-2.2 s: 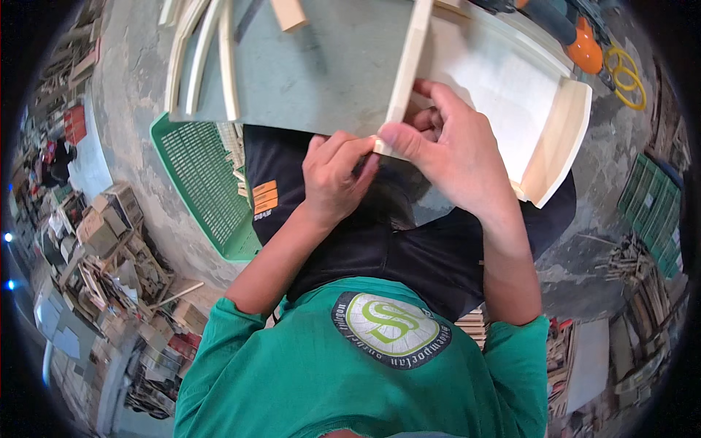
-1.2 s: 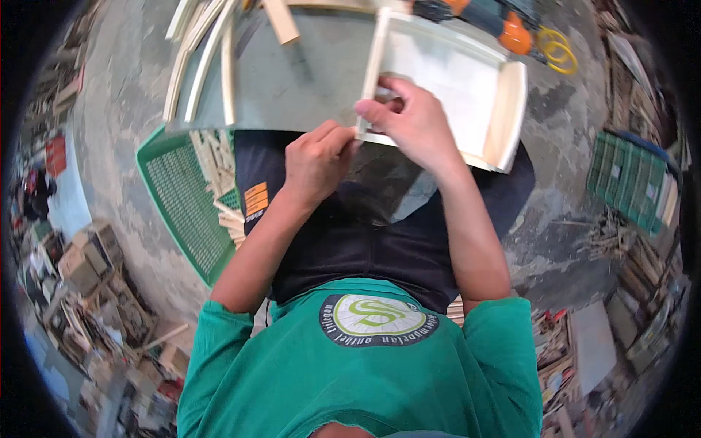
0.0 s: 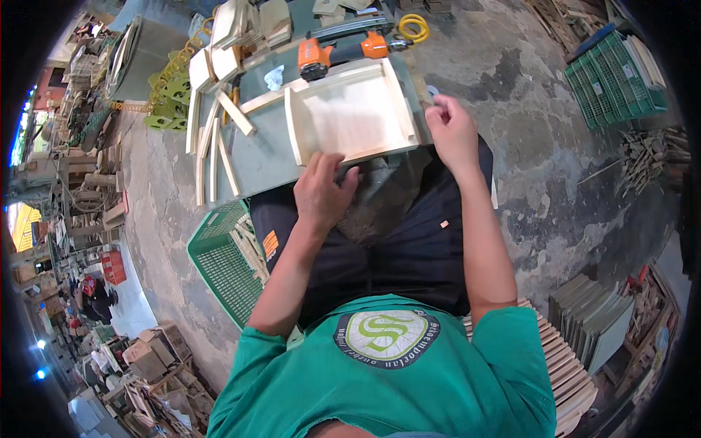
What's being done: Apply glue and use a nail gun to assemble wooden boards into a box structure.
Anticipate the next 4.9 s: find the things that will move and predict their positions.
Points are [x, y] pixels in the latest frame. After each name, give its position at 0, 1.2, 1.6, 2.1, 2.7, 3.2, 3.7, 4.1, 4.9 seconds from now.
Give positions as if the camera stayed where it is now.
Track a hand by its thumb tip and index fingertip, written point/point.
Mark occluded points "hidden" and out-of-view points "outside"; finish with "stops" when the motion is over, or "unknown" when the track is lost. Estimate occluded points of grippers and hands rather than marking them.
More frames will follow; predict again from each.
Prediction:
orange pneumatic nail gun: [343, 49] [343, 49] [343, 49] [343, 49] [336, 51] [365, 37] [467, 177] [453, 185] [450, 185]
left hand: [353, 170]/[340, 162] [394, 156]/[391, 114] [395, 154]/[395, 108] [399, 154]/[398, 107] [401, 157]/[401, 113] [402, 158]/[404, 112] [400, 147]/[398, 104] stops
right hand: [426, 112]/[434, 98] [410, 152]/[413, 142] [409, 151]/[412, 141] [410, 151]/[412, 141] [348, 64]/[336, 43] [378, 56]/[355, 25] [475, 190]/[463, 164] [454, 192]/[442, 174] [454, 190]/[441, 175]

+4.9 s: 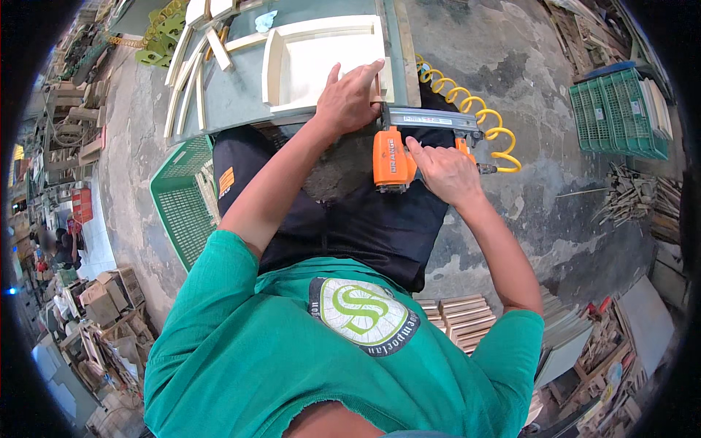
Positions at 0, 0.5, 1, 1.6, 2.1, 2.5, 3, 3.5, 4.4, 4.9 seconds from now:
orange pneumatic nail gun: [418, 150] [420, 153] [419, 151] [429, 156] [359, 1] outside [344, 0] stops
left hand: [375, 104]/[380, 62] [375, 104]/[379, 61] [375, 104]/[381, 61] [378, 106]/[381, 60] [361, 120]/[356, 112] [289, 127]/[282, 119] [299, 120]/[296, 115] [297, 120]/[294, 117] [294, 120]/[291, 115] [293, 120]/[288, 111]
right hand: [422, 159]/[411, 140] [423, 161]/[413, 144] [422, 160]/[412, 142] [434, 168]/[421, 145] [365, 20]/outside [342, 12]/outside [292, 96]/[305, 98] [290, 98]/[299, 102] stops

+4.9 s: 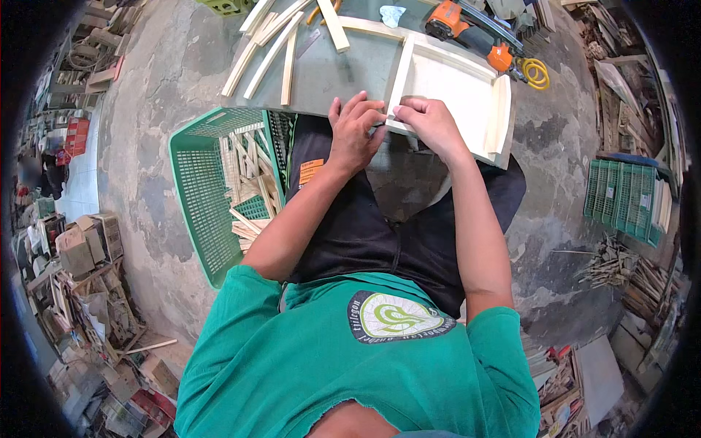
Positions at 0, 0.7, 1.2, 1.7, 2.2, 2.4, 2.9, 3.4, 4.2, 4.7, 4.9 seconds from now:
orange pneumatic nail gun: [473, 35] [473, 35] [473, 35] [473, 35] [470, 31] [467, 30] [522, 111] [482, 31] [474, 29] stops
left hand: [382, 130]/[382, 120] [382, 130]/[383, 122] [383, 130]/[382, 125] [384, 130]/[383, 123] [380, 132]/[379, 128] [380, 135]/[378, 130] [382, 127]/[388, 102] [382, 133]/[383, 122] [391, 136]/[394, 126] stops
right hand: [396, 110]/[397, 113] [396, 111]/[396, 111] [397, 110]/[397, 112] [423, 85]/[418, 84] [472, 54]/[475, 22] [472, 52]/[468, 18] [521, 143]/[530, 90] [482, 56]/[477, 20] [430, 51]/[412, 44] stops

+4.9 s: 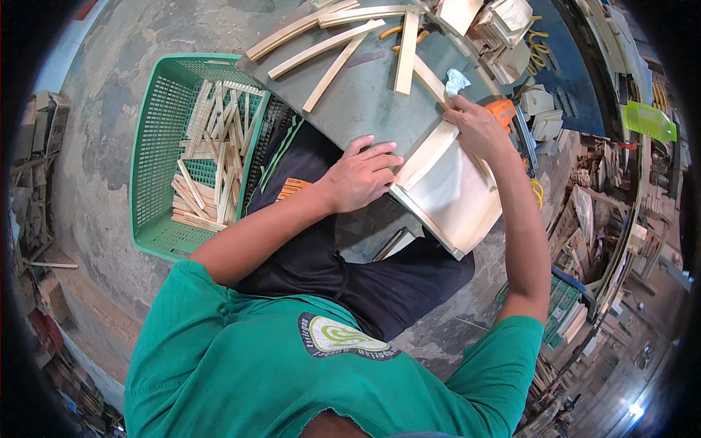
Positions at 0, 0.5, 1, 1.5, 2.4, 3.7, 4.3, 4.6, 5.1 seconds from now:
left hand: [384, 187]/[391, 182] [379, 187]/[381, 184] [374, 184]/[377, 180] [374, 182]/[378, 179] [375, 183]/[378, 181] [372, 177]/[381, 172] stops
right hand: [461, 130]/[451, 120] [457, 147]/[460, 131] [401, 178]/[400, 175] [402, 176]/[399, 176] [454, 122]/[448, 116] [399, 178]/[397, 172] stops

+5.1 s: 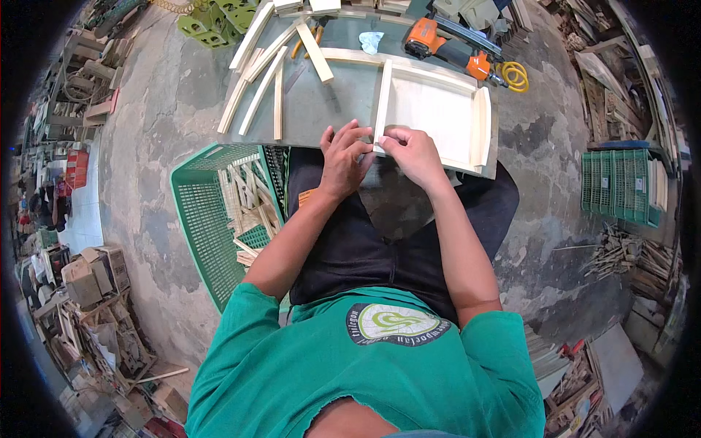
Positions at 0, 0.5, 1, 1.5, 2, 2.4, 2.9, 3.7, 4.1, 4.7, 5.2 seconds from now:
orange pneumatic nail gun: [450, 49] [450, 49] [450, 49] [447, 44] [493, 127] [406, 207] [401, 197] [402, 197] [401, 197] [468, 162] [443, 44]
left hand: [370, 157]/[370, 151] [370, 156]/[371, 150] [371, 157]/[370, 150] [369, 157]/[367, 152] [368, 153]/[383, 117] [370, 148]/[386, 114] [370, 148]/[385, 113] [369, 149]/[385, 114] [369, 149]/[383, 114] [367, 152]/[383, 116] [361, 164]/[377, 123]
right hand: [381, 140]/[383, 139] [382, 140]/[383, 140] [399, 117]/[399, 112] [454, 66]/[443, 32] [494, 166]/[492, 108] [414, 228]/[406, 197] [412, 213]/[397, 187] [411, 213]/[398, 187] [410, 213]/[396, 188] [469, 203]/[470, 146] [437, 63]/[435, 33]

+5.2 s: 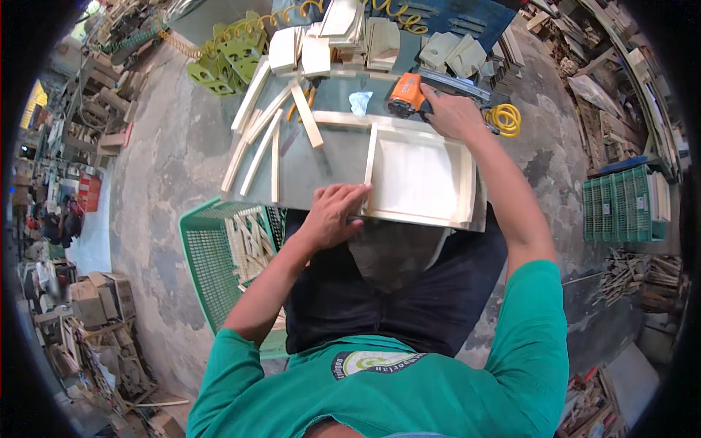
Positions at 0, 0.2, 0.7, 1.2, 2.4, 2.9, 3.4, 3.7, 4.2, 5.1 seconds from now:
shallow pale wooden box: [421, 175] [421, 174] [417, 174] [411, 184] [404, 292] [403, 289] [403, 308] [403, 308] [404, 307] [417, 298]
left hand: [355, 223]/[368, 184] [356, 215]/[360, 177] [394, 133]/[392, 124] [370, 145]/[362, 137] [356, 296]/[355, 280] unknown
right hand: [427, 117]/[424, 85] [417, 116]/[416, 86] [409, 235]/[417, 217] [412, 241]/[428, 225] [439, 312]/[455, 291] [438, 311]/[454, 291] [436, 330]/[454, 309] [434, 331]/[452, 311] [433, 331]/[454, 310] [443, 325]/[462, 300]

